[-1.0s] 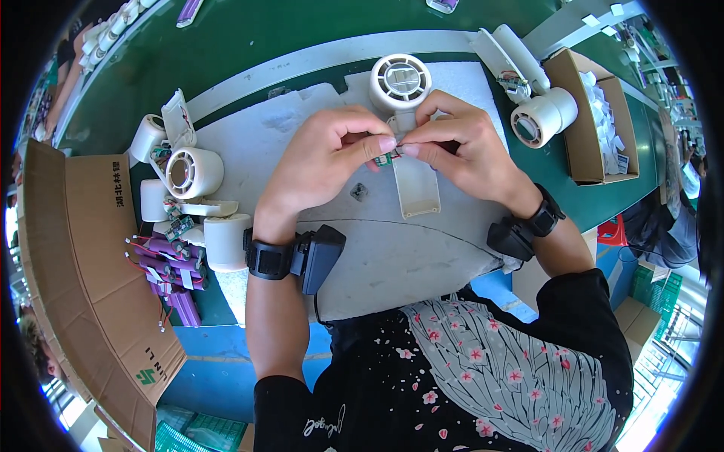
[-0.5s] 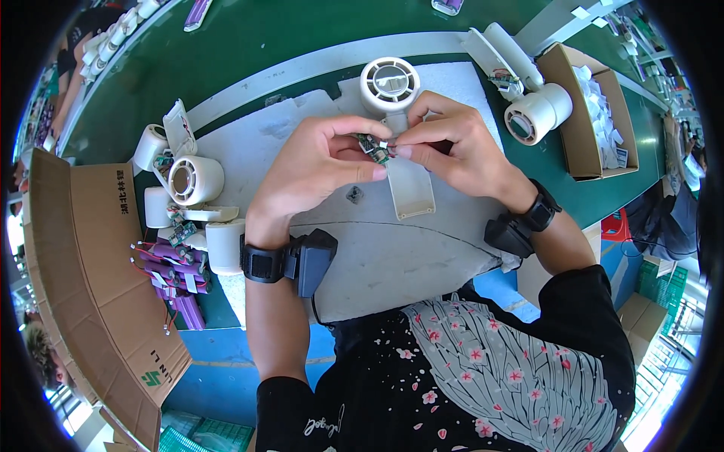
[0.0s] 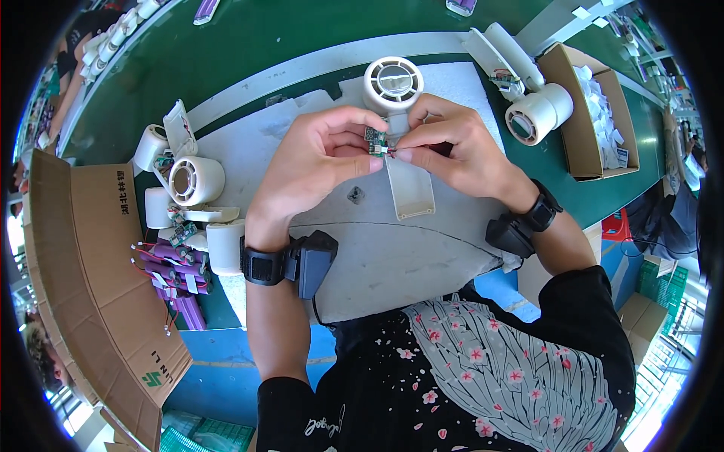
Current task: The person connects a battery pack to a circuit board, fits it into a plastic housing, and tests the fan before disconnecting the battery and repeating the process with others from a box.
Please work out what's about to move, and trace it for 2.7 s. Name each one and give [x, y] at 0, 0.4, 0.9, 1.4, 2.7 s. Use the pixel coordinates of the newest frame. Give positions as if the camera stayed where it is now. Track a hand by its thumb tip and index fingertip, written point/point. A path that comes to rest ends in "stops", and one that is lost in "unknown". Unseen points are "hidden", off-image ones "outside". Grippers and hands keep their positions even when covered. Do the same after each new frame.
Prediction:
left hand: [378, 161]/[388, 132] [381, 153]/[383, 121] [378, 153]/[378, 125] stops

